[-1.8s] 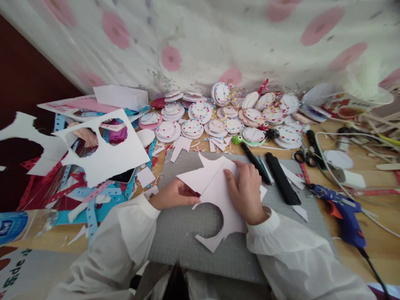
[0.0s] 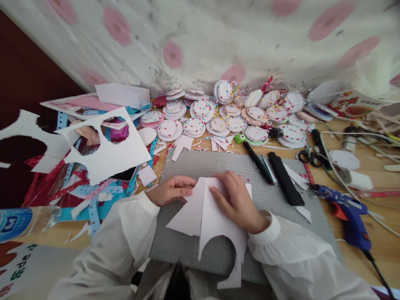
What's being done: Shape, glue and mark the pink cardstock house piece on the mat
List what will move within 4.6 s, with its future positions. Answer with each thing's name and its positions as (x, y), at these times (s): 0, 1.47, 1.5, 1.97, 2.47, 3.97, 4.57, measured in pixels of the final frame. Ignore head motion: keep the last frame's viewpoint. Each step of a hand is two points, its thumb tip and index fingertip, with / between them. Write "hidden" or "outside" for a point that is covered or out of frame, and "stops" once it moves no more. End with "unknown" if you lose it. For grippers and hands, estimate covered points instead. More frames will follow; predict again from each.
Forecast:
pink cardstock house piece: (209, 217) (205, 187) (206, 187) (208, 196) (202, 206) (204, 211) (203, 210)
blue hot glue gun: (348, 210) hidden hidden hidden (388, 191) (222, 150) (224, 152)
left hand: (194, 193)/(203, 189) (179, 178)/(185, 158) (179, 181)/(185, 156) (182, 200)/(189, 165) (175, 205)/(179, 173) (177, 201)/(189, 168) (177, 201)/(188, 167)

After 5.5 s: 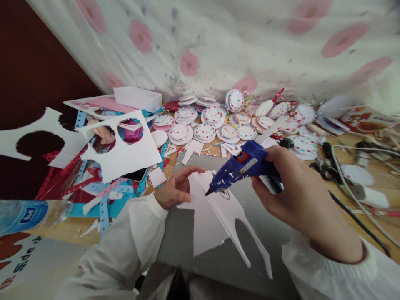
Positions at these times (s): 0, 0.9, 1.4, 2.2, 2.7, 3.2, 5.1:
pink cardstock house piece: (218, 213) (217, 212) (215, 208) (214, 206) (214, 206) (215, 206) (210, 205)
blue hot glue gun: (246, 165) (251, 170) (255, 174) (258, 180) (257, 178) (258, 174) hidden
left hand: (193, 201)/(203, 171) (192, 199)/(202, 169) (190, 195)/(199, 167) (190, 194)/(198, 166) (190, 195)/(198, 166) (190, 195)/(199, 166) (185, 193)/(198, 167)
right hand: (259, 177)/(262, 173) (266, 180)/(266, 177) (273, 183)/(271, 181) (282, 187)/(281, 190) (279, 185)/(279, 187) (277, 182)/(277, 184) unknown

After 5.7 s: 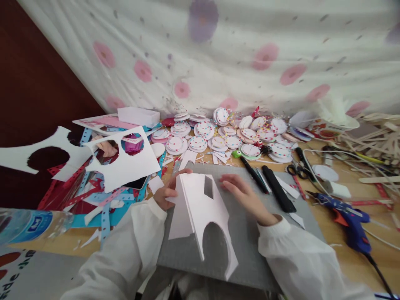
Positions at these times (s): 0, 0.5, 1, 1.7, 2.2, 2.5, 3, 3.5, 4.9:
pink cardstock house piece: (199, 208) (205, 188) (212, 190) (209, 191) (208, 192) (209, 192) (210, 192) (210, 193) (209, 189)
left hand: (177, 195)/(189, 172) (172, 164)/(187, 164) (190, 174)/(190, 175) (192, 174)/(189, 179) (192, 174)/(189, 180) (194, 176)/(190, 180) (193, 177)/(191, 183) (194, 177)/(191, 185) (193, 175)/(191, 175)
right hand: (226, 183)/(225, 181) (236, 172)/(237, 175) (243, 171)/(242, 174) (229, 176)/(235, 178) stops

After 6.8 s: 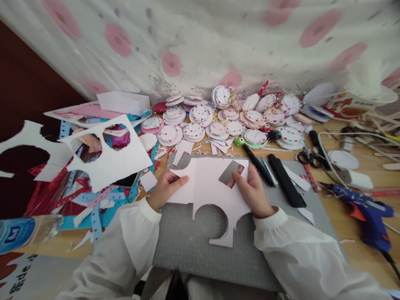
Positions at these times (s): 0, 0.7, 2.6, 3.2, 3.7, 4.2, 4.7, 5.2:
pink cardstock house piece: (207, 187) (208, 186) (207, 185) (210, 184) (209, 184) (208, 184) (208, 184) (224, 174)
left hand: (190, 178)/(190, 179) (191, 176)/(190, 179) (189, 180)/(189, 183) (195, 185)/(193, 193) (196, 185)/(193, 192) (195, 185)/(193, 192) (194, 185)/(192, 192) (179, 170)/(186, 173)
right hand: (231, 170)/(239, 172) (225, 184)/(234, 166) (217, 200)/(213, 178) (214, 198)/(211, 174) (210, 200)/(211, 173) (209, 201)/(211, 174) (208, 202)/(210, 174) (234, 195)/(228, 166)

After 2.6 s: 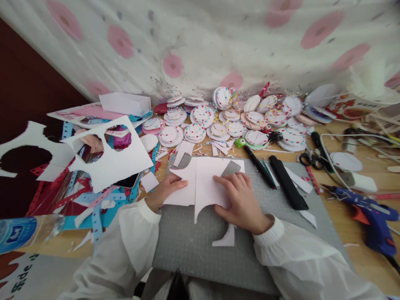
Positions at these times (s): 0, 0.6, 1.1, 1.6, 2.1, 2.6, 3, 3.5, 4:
pink cardstock house piece: (208, 186) (210, 185) (210, 185) (209, 185) (209, 185) (225, 176) (219, 188) (199, 184) (200, 195)
left hand: (190, 182)/(189, 184) (196, 186)/(194, 194) (196, 186)/(193, 194) (196, 186)/(193, 193) (195, 186)/(192, 193) (179, 171)/(187, 174) (170, 164)/(183, 177) (176, 173)/(178, 169) (186, 216)/(198, 212)
right hand: (218, 201)/(213, 179) (214, 199)/(212, 175) (210, 202)/(211, 175) (210, 202)/(212, 175) (209, 203)/(211, 176) (235, 196)/(229, 167) (240, 177)/(215, 188) (231, 182)/(226, 180) (254, 168)/(250, 162)

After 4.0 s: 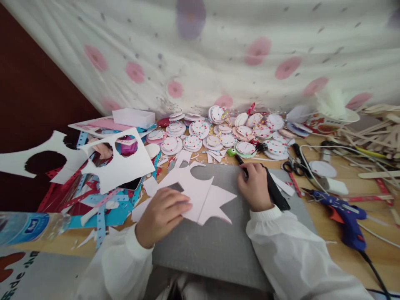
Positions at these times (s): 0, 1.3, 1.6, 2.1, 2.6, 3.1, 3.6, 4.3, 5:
pink cardstock house piece: (195, 193) (205, 206) (202, 190) stops
black marker pen: (244, 167) (254, 168) (257, 172) (228, 209) (232, 238) (253, 280) (355, 231) (258, 191) (246, 207)
black marker cap: hidden hidden hidden (199, 215) (195, 247) (206, 277) (184, 247) (230, 227) (175, 191)
left hand: (182, 210)/(193, 206) (184, 191)/(193, 193) (184, 179)/(193, 179) (211, 223)/(198, 224) (205, 255)/(187, 268) outside/(210, 280) (191, 256)/(187, 251) (242, 254)/(226, 224) (196, 201)/(182, 194)
right hand: (243, 172)/(239, 167) (250, 168)/(248, 155) (251, 167)/(245, 165) (221, 214)/(215, 209) (217, 252)/(219, 239) (207, 281)/(215, 287) (314, 201)/(313, 212) (235, 178)/(235, 180) (226, 191)/(230, 187)

